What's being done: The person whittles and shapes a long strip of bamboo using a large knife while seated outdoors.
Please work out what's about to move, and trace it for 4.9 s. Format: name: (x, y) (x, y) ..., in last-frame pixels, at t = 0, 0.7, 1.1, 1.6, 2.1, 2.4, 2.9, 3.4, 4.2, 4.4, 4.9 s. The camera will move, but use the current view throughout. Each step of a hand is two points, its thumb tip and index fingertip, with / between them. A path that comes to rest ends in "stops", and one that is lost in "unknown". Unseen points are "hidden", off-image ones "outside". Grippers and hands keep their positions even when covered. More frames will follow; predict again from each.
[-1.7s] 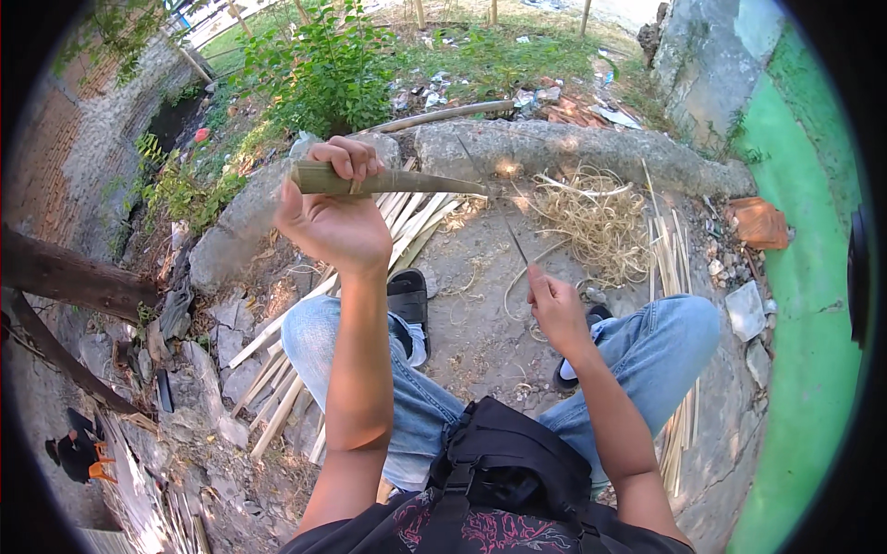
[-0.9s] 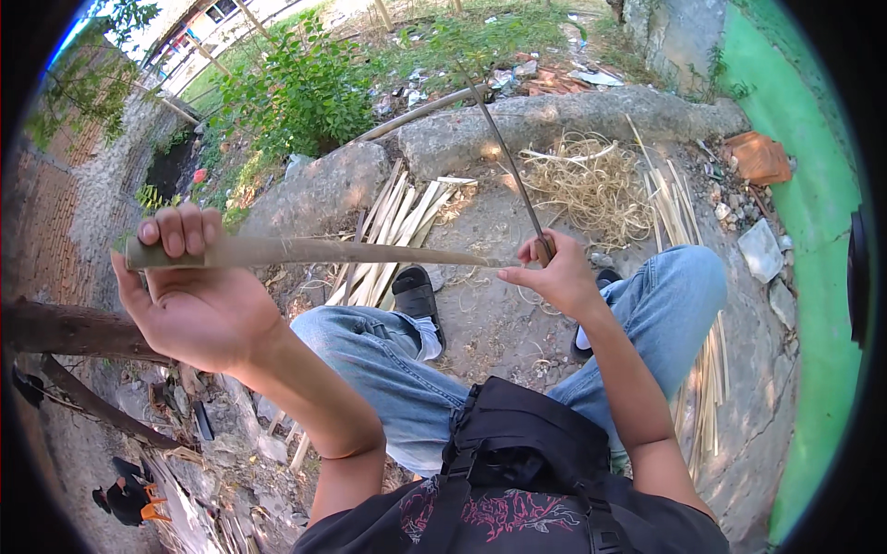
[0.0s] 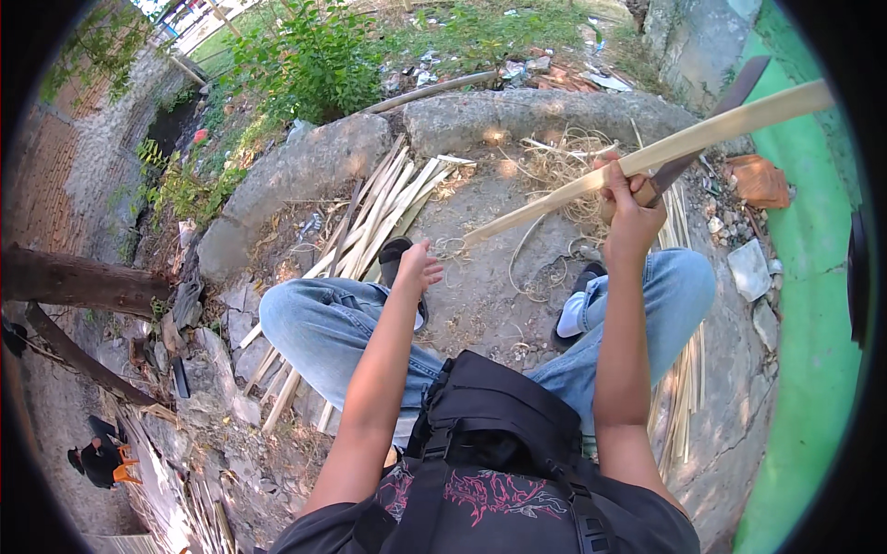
long bamboo strip: (651, 155) (687, 250) (708, 260) (687, 231) (594, 192) (540, 190) (392, 217) (380, 223) (419, 227) (423, 231) (434, 225)
large knife with wooden handle: (686, 157) (774, 284) (781, 319) (760, 291) (705, 240) (643, 208) (514, 202) (523, 256) (463, 241) (395, 243) (456, 231)
left hand: (428, 234)/(426, 245) (496, 215)/(499, 215) (503, 247)/(489, 240) (605, 253)/(604, 230) (570, 219)/(566, 216) (481, 230)/(451, 165) (185, 283)/(231, 255) (234, 284)/(293, 283) (298, 305)/(326, 292) (325, 315)/(319, 305) (332, 274)/(319, 285)
right hand: (614, 161)/(630, 179) (741, 252)/(742, 271) (764, 278)/(760, 295) (741, 251)/(740, 266) (687, 202)/(678, 195) (617, 176)/(608, 170) (500, 176)/(489, 180) (537, 257)/(532, 298) (479, 274)/(497, 313) (468, 273)/(485, 315) (472, 261)/(487, 307)

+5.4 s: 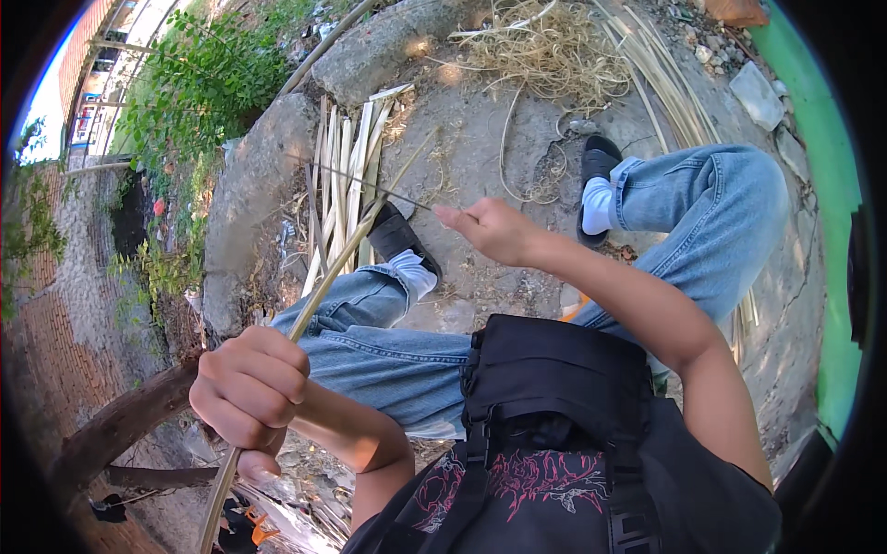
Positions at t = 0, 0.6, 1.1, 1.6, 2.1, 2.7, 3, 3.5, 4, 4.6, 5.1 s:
long bamboo strip: (340, 263) (343, 277) (309, 262) (299, 273) (298, 273) (295, 277) (292, 279) (289, 281) (295, 275) (299, 278) (295, 269)
large knife with wooden handle: (391, 194) (376, 234) (415, 184) (337, 252) (407, 206) (320, 269) (390, 215) (322, 261) (425, 193) (387, 220) (362, 247)
left hand: (269, 469)/(259, 423) (310, 466)/(268, 427) (225, 431)/(239, 407) (149, 473)/(189, 422) (148, 444)/(181, 418) (148, 456)/(180, 423) (148, 435)/(182, 408) (145, 448)/(178, 416) (139, 424)/(175, 400) (117, 465)/(150, 412) (113, 446)/(140, 402)
right hand: (435, 225)/(480, 255) (425, 252)/(475, 275) (447, 200)/(486, 232) (413, 260)/(456, 282) (432, 230)/(462, 256) (392, 266)/(435, 287) (423, 232)/(461, 260) (401, 249)/(444, 276) (442, 215)/(470, 241) (432, 239)/(475, 264) (430, 247)/(463, 270)

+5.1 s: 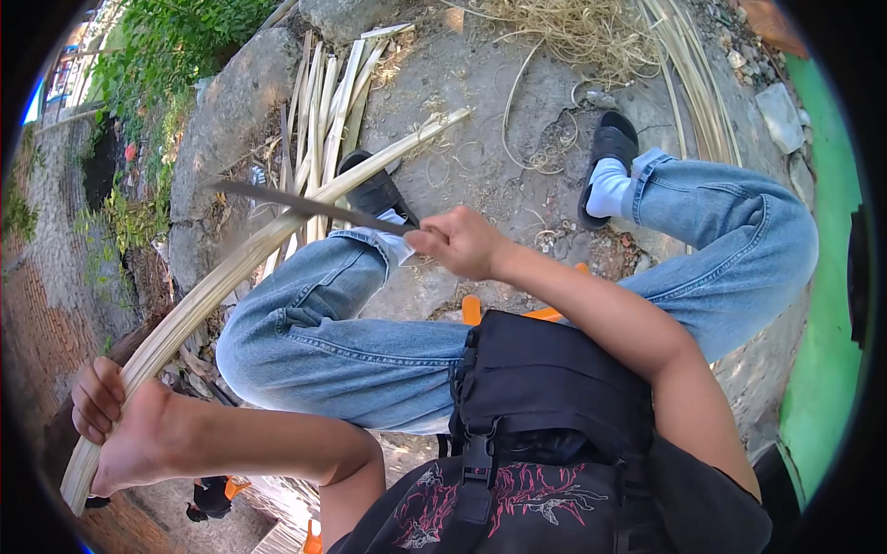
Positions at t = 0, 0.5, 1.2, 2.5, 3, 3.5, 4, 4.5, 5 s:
large knife with wooden handle: (340, 215) (444, 154) (412, 174) (281, 241) (384, 168) (391, 165) (370, 165) (327, 199) (279, 234)
left hand: (91, 480)/(103, 430) (90, 463)/(107, 414) (91, 462)/(107, 414) (85, 461)/(111, 436) (86, 462)/(111, 438) (86, 450)/(114, 428) (88, 462)/(111, 433) (81, 444)/(109, 426) (83, 444)/(108, 424)
right hand: (420, 221)/(454, 246) (455, 180)/(481, 215) (437, 198)/(465, 220) (368, 241)/(421, 260) (413, 203)/(453, 230) (420, 191)/(461, 221) (401, 187)/(448, 221) (382, 218)/(427, 250) (353, 238)/(407, 256)

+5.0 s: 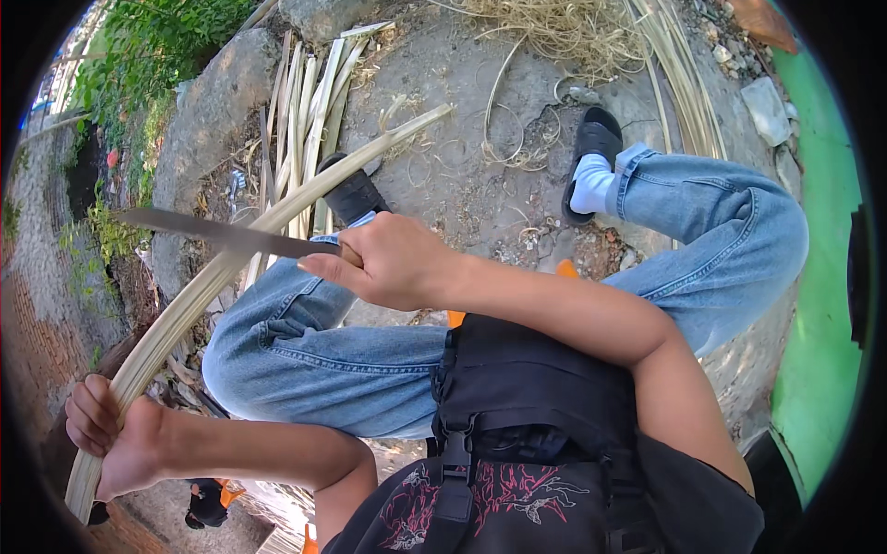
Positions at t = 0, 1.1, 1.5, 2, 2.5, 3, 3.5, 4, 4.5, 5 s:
long bamboo strip: (238, 252) (255, 240) (258, 255) (249, 247) (264, 237) (263, 246) (256, 239) (245, 248) (190, 302) (138, 336)
large knife with wooden handle: (256, 241) (455, 130) (344, 158) (382, 148) (451, 125) (447, 132) (442, 129) (468, 137) (337, 146) (394, 143)
left hand: (76, 470)/(98, 448) (72, 467)/(100, 451) (100, 500)/(121, 479) (96, 490)/(118, 472) (90, 488)/(114, 467) (91, 487)/(115, 472) (94, 498)/(111, 473) (78, 468)/(102, 448) unknown
right hand: (333, 244)/(389, 259) (468, 146)/(489, 180) (409, 172)/(445, 198) (404, 180)/(439, 211) (451, 154)/(473, 185) (449, 146)/(470, 184) (458, 150)/(477, 181) (478, 150)/(496, 181) (393, 172)/(455, 205) (452, 193)/(495, 228)

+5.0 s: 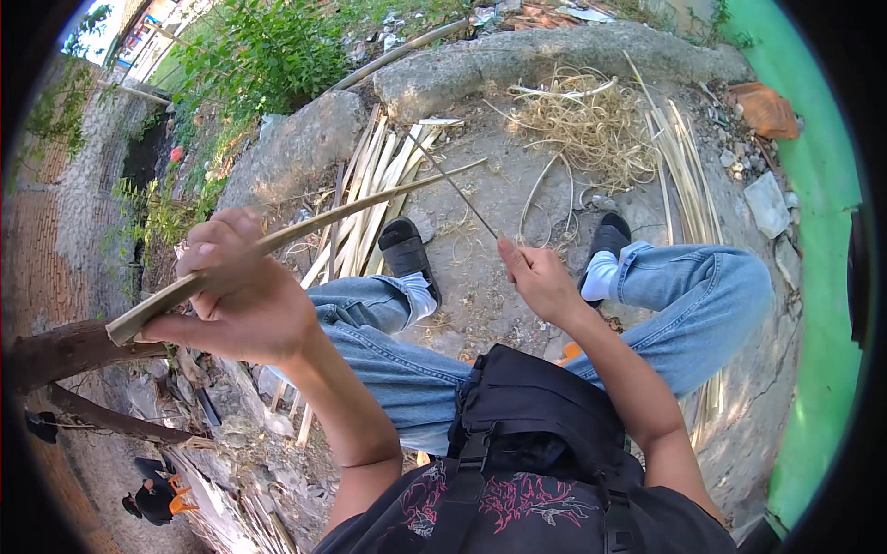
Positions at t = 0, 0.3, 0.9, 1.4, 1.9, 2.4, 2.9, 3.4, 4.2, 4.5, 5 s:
long bamboo strip: (312, 224) (338, 262) (356, 289) (363, 313) (357, 303) (364, 284) (360, 250) (341, 251) (332, 245) (326, 247) (316, 247)
large knife with wooden handle: (468, 204) (411, 203) (396, 246) (400, 279) (385, 285) (383, 260) (465, 215) (381, 230) (421, 212) (405, 212) (494, 175)
left hand: (148, 356)/(190, 249) (168, 466)/(128, 336) (171, 453)/(235, 446) (226, 472)/(267, 469) (216, 469)/(253, 461) (192, 448)/(234, 448) (164, 399)/(196, 412) (150, 391)/(179, 406) (134, 356)/(169, 387) (128, 347)/(162, 385) (114, 354)/(153, 341)
right hand: (501, 241)/(523, 278) (473, 255)/(498, 291) (473, 294)/(492, 321) (448, 344)/(476, 359) (445, 329)/(478, 351) (457, 282)/(485, 319) (471, 251)/(487, 281) (446, 248)/(471, 278) (459, 240)/(472, 270) (448, 233)/(465, 264) (506, 190)/(511, 228)

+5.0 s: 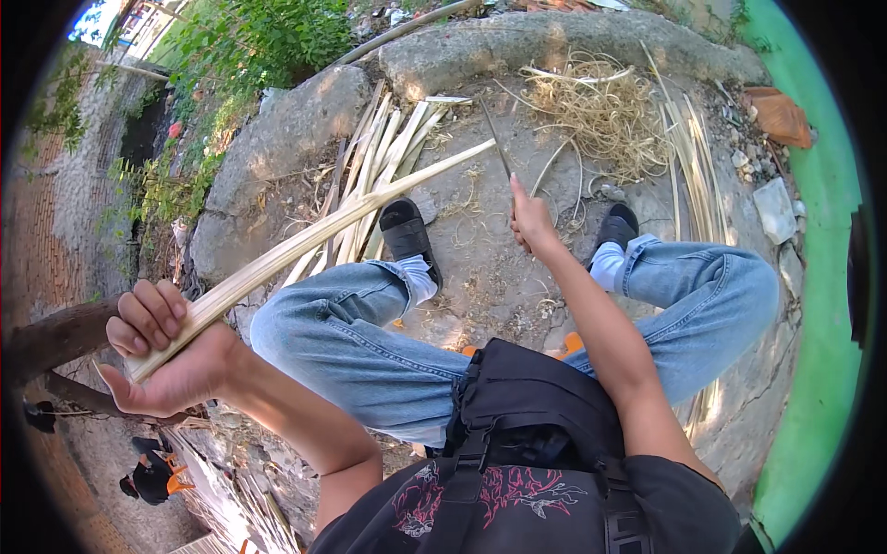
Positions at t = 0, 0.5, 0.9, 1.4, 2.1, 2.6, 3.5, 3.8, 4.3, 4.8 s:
long bamboo strip: (312, 237) (326, 234) (345, 243) (341, 264) (371, 261) (359, 250) (320, 237) (325, 241) (339, 216) (377, 211)
large knife with wooden handle: (503, 159) (429, 198) (488, 199) (372, 222) (400, 225) (428, 197) (466, 174) (385, 213) (397, 182) (478, 155)
left hand: (99, 361)/(140, 343) (106, 395)/(153, 373) (131, 404)/(187, 400) (185, 452)/(206, 423) (235, 485)/(226, 437) (200, 461)/(214, 430) (128, 377)/(166, 371) (123, 367)/(167, 373) (126, 329)/(154, 351) (113, 339)/(141, 354)
right hand: (514, 176)/(518, 215) (476, 233)/(499, 272) (495, 213)/(518, 252) (454, 237)/(491, 275) (472, 252)/(500, 289) (477, 235)/(501, 271) (491, 202)/(506, 241) (451, 236)/(477, 270) (447, 196)/(475, 227) (491, 177)/(509, 204)

